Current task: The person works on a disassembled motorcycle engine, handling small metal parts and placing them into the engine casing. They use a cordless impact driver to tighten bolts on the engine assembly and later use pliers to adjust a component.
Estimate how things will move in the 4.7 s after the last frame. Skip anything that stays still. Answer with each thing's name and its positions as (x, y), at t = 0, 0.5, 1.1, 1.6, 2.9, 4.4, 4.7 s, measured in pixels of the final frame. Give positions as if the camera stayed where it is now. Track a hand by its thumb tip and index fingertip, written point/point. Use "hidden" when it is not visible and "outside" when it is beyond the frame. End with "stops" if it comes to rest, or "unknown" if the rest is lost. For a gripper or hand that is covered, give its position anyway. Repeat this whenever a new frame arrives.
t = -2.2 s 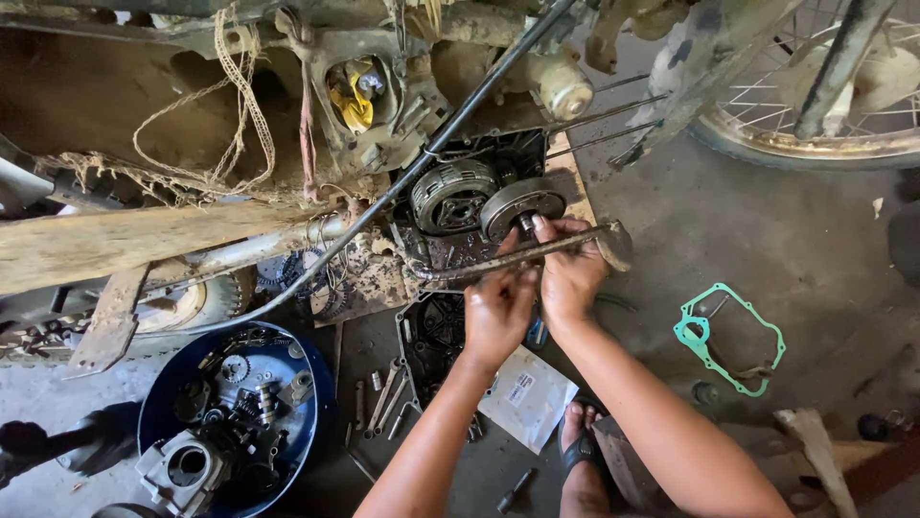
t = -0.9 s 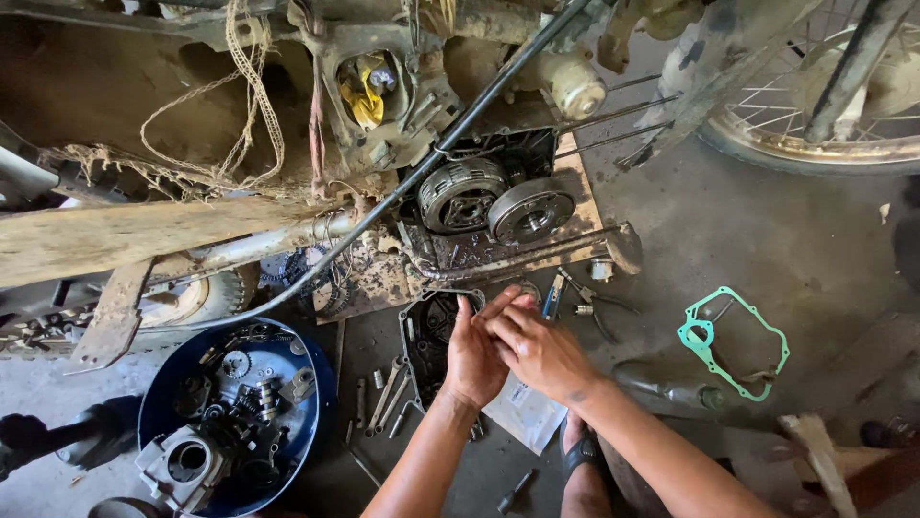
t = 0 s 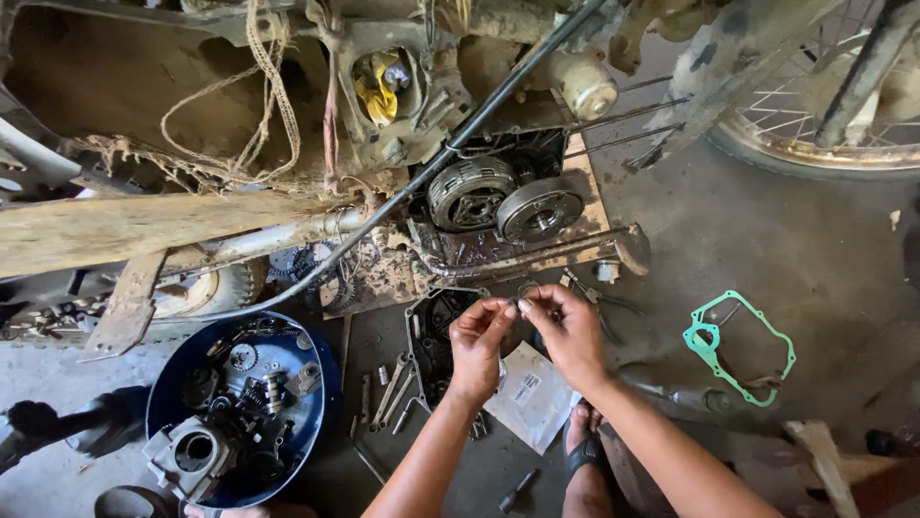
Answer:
small metal washer: (513, 304) (488, 274) (428, 205) hidden hidden hidden hidden
left hand: (510, 313)/(508, 309) (454, 292)/(461, 295) (446, 207)/(442, 199) (463, 184)/(461, 177) (428, 256)/(434, 240) (445, 243)/(453, 216) (443, 224)/(456, 215)
right hand: (527, 305)/(528, 303) (499, 297)/(505, 293) (476, 253)/(479, 246) (479, 235)/(485, 229) (457, 231)/(473, 211) (464, 224)/(473, 217) (465, 238)/(471, 231)

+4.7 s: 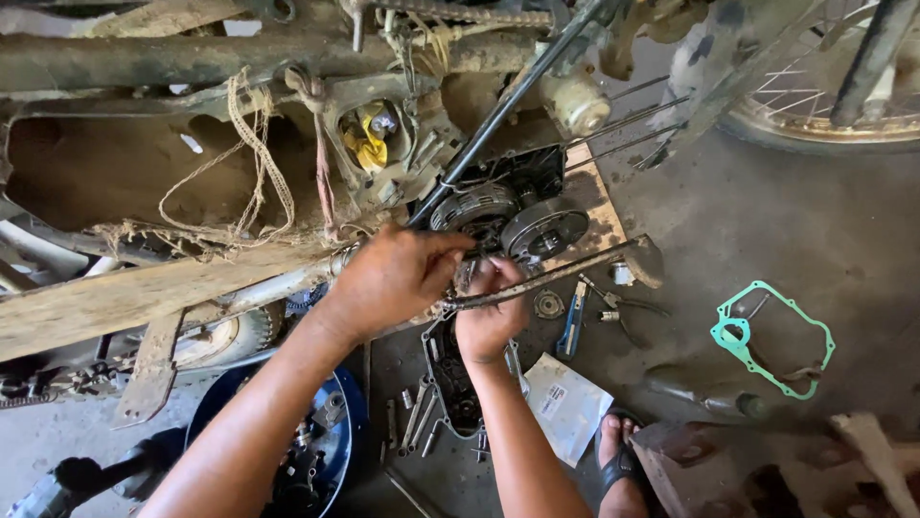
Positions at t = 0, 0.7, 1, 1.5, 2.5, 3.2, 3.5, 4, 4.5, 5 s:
left hand: (464, 261)/(475, 249) (456, 271)/(457, 274) (466, 253)/(461, 258) (470, 261)/(467, 260) (471, 374)/(472, 376) (454, 331)/(450, 324) (472, 363)/(448, 362) (482, 256)/(466, 258) (478, 264)/(475, 249) (466, 257)/(479, 221)
right hand: (486, 263)/(492, 256) (506, 271)/(511, 270) (507, 271)/(511, 269) (505, 270)/(510, 269) (537, 253)/(542, 254) (519, 259)/(524, 256) (497, 261)/(501, 256) (486, 249)/(492, 242) (470, 259)/(488, 238) (462, 261)/(480, 233)

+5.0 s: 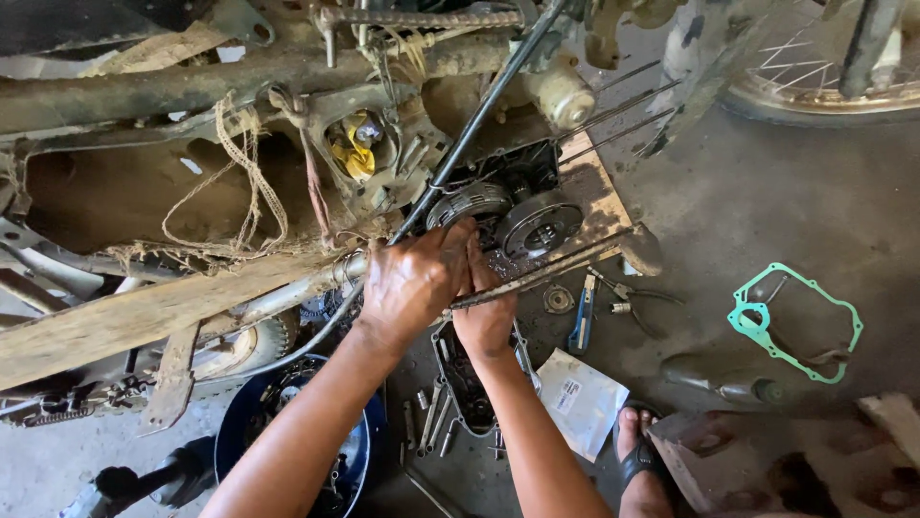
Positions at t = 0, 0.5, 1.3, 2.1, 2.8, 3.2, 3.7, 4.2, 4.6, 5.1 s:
left hand: (458, 256)/(468, 221) (481, 242)/(433, 202) (478, 253)/(426, 209) (467, 247)/(438, 246) (461, 246)/(433, 246) (461, 243)/(434, 236) (452, 240)/(437, 210) (521, 366)/(530, 345) (522, 349)/(524, 336) (514, 325)/(517, 314)
right hand: (459, 261)/(475, 233) (449, 277)/(477, 241) (472, 272)/(479, 240) (470, 252)/(475, 242) (453, 270)/(477, 245) (455, 270)/(484, 241) (493, 277)/(491, 261) (596, 330)/(543, 301) (603, 342)/(550, 304) (534, 327)/(542, 312)

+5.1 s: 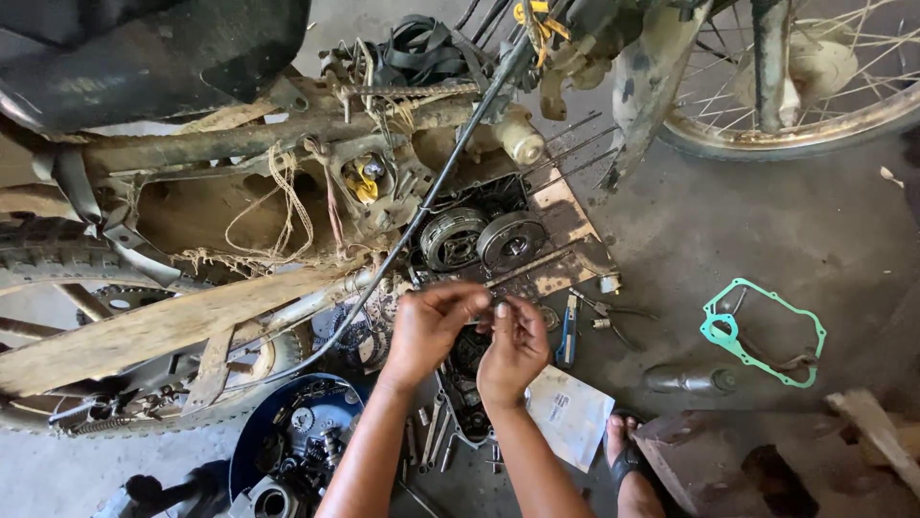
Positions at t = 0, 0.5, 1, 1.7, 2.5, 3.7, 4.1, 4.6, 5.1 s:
short steel socket: (423, 416) (423, 416) (423, 416) (423, 416) (423, 416) hidden (430, 316) (469, 281) (461, 252)
left hand: (479, 296)/(483, 292) (437, 255)/(436, 253) (438, 249)/(436, 249) (436, 249)/(434, 248) (428, 249)/(429, 249) (378, 267)/(387, 265) (418, 286)/(413, 275) (461, 274)/(459, 269) (435, 236)/(435, 238)
right hand: (502, 308)/(507, 297) (474, 265)/(480, 256) (466, 256)/(470, 246) (460, 256)/(464, 250) (463, 258)/(464, 258) (420, 422)/(424, 400) (433, 329)/(436, 320) (477, 300)/(482, 290) (461, 266)/(472, 252)

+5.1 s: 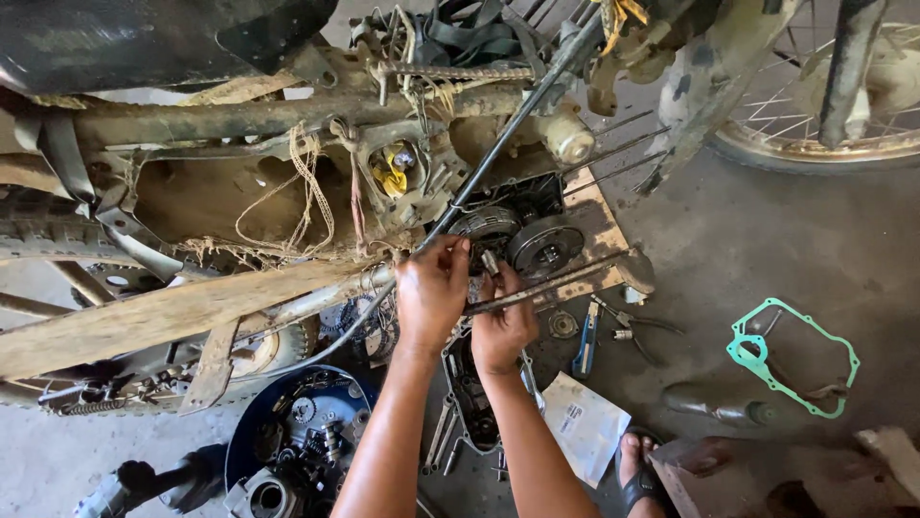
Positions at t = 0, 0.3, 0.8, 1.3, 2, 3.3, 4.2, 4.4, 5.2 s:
short steel socket: (490, 262) (491, 261) (491, 260) hidden hidden (489, 266) hidden hidden (571, 451)
left hand: (464, 243)/(462, 243) (462, 242)/(459, 243) (473, 254)/(471, 247) (484, 260)/(494, 247) (484, 260)/(491, 251) (478, 269)/(491, 249) (481, 258)/(493, 247) (492, 264)/(494, 250) (415, 257)/(492, 250)
right hand: (487, 276)/(502, 262) (487, 272)/(501, 258) (490, 268)/(498, 267) (493, 261)/(492, 273) (493, 259)/(486, 282) (507, 260)/(483, 279) (511, 309)/(514, 326) (543, 349)/(571, 357) (531, 359)/(548, 368)

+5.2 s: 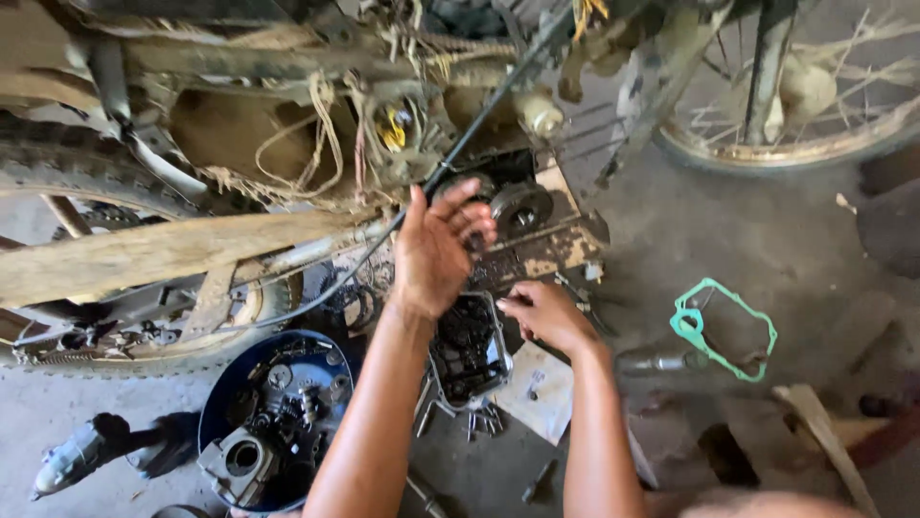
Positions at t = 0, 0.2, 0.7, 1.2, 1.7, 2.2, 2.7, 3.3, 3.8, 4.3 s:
left hand: (410, 188)/(473, 188) (406, 193)/(484, 186) (440, 199)/(518, 177) (425, 190)/(466, 187) (417, 192)/(460, 196) (422, 192)/(465, 201) stops
right hand: (502, 305)/(516, 315) (519, 272)/(523, 267) (514, 268)/(520, 238) (519, 268)/(528, 260) (516, 238)/(531, 234) (516, 230)/(529, 231) (517, 228)/(529, 232) (519, 237)/(526, 241) (515, 239)/(524, 233) (516, 242)/(532, 232)

